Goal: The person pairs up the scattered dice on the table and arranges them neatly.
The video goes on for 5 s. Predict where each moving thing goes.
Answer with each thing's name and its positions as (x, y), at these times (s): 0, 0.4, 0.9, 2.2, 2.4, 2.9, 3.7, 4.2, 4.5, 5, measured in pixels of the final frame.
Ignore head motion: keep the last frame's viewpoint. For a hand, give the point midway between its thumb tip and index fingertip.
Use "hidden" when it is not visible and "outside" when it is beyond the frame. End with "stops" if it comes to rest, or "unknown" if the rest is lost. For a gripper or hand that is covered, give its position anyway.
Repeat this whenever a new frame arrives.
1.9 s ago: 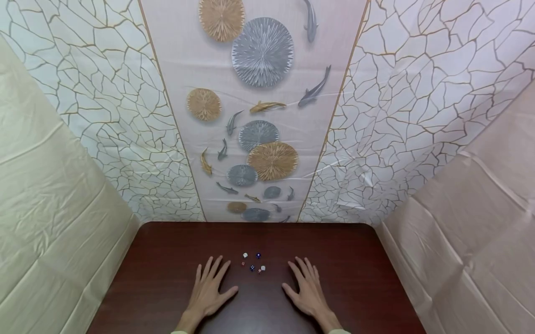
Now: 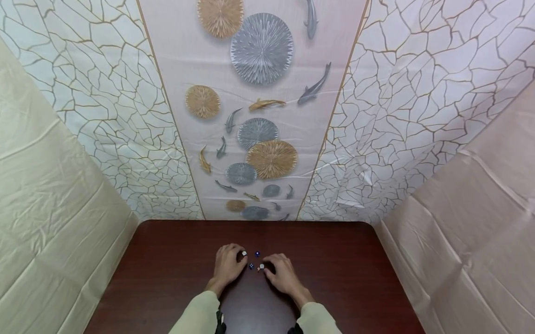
white die: (244, 253) (244, 254) (244, 254) (240, 256) (239, 257) (239, 262) (239, 271) (242, 278) (244, 283) (250, 291)
white die: (262, 266) (262, 267) (262, 267) (262, 265) (264, 266) (269, 271) (269, 292) (268, 297) stops
left hand: (252, 252) (251, 253) (251, 254) (248, 255) (248, 256) (247, 261) (247, 271) (250, 278) (251, 283) (257, 290)
right hand: (269, 263) (268, 264) (267, 265) (268, 265) (269, 265) (274, 270) (274, 291) (273, 295) stops

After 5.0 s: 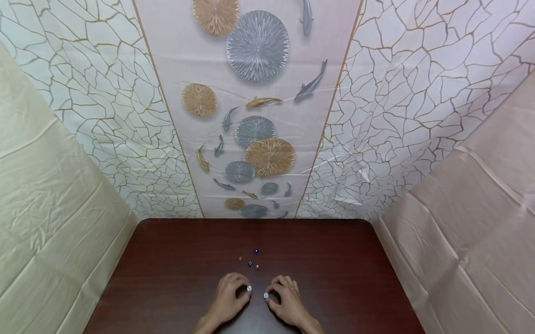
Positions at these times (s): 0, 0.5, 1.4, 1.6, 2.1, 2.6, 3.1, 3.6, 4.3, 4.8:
white die: (249, 289) (254, 293) (260, 296) stops
left hand: (256, 288) (261, 292) (266, 294) stops
right hand: (271, 294) (271, 294) (271, 294) (271, 294) (271, 294) (271, 294) (271, 294) (271, 292) (276, 259) (268, 248)

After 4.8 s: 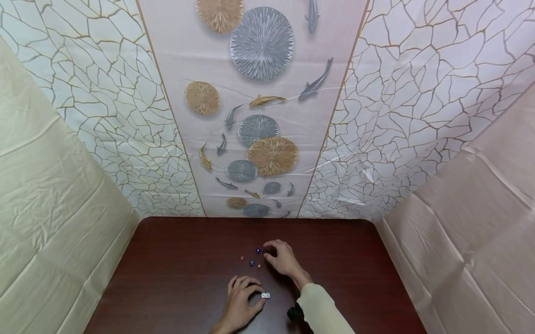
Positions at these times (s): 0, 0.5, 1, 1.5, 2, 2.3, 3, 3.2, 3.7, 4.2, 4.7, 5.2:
blue die: (258, 250) (258, 250) (258, 250) (258, 252) (260, 252) (265, 253) (270, 270) (270, 278) (268, 282) stops
right hand: (270, 248) (265, 249) (263, 249) (265, 250) (266, 250) (270, 253) (275, 270) (275, 276) (274, 280) stops

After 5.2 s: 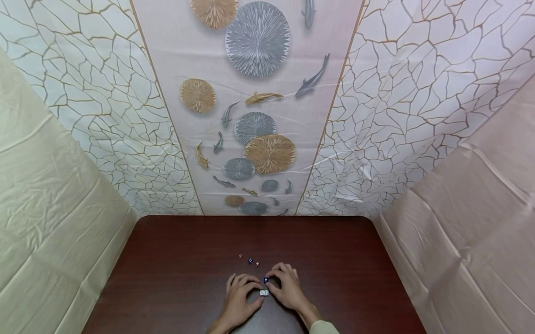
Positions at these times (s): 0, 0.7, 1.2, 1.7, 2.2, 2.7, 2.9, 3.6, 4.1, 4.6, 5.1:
blue die: (250, 261) (250, 261) (250, 261) (249, 261) (249, 261) (249, 261) (249, 261) (253, 277) (259, 279) stops
left hand: (268, 291) (255, 274) (252, 264) (254, 261) (255, 261) (256, 261) (255, 262) (259, 276) (264, 278) stops

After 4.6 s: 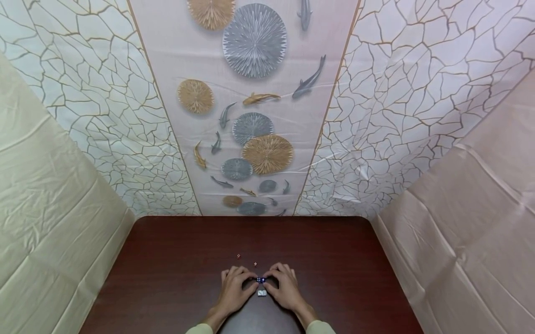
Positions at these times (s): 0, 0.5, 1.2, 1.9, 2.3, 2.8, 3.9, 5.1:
right hand: (269, 279) (268, 279) (268, 279) (268, 279) (270, 275) (269, 265) (263, 262) (267, 267)

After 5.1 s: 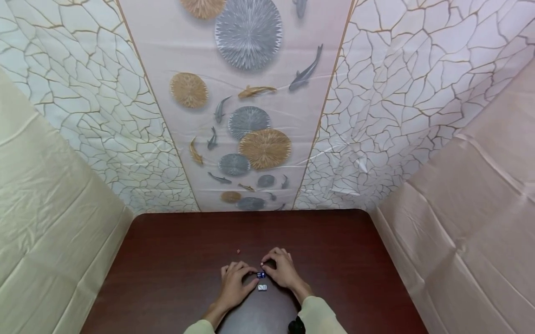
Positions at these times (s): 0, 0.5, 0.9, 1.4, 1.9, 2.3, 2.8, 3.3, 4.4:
small red die: (238, 251) (238, 251) (238, 251) (238, 251) (238, 251) (238, 252) (237, 256) (248, 262) (258, 264)
left hand: (264, 274) (252, 265) (244, 251) (244, 251) (245, 252) (244, 252) (244, 255) (254, 262) (263, 263)

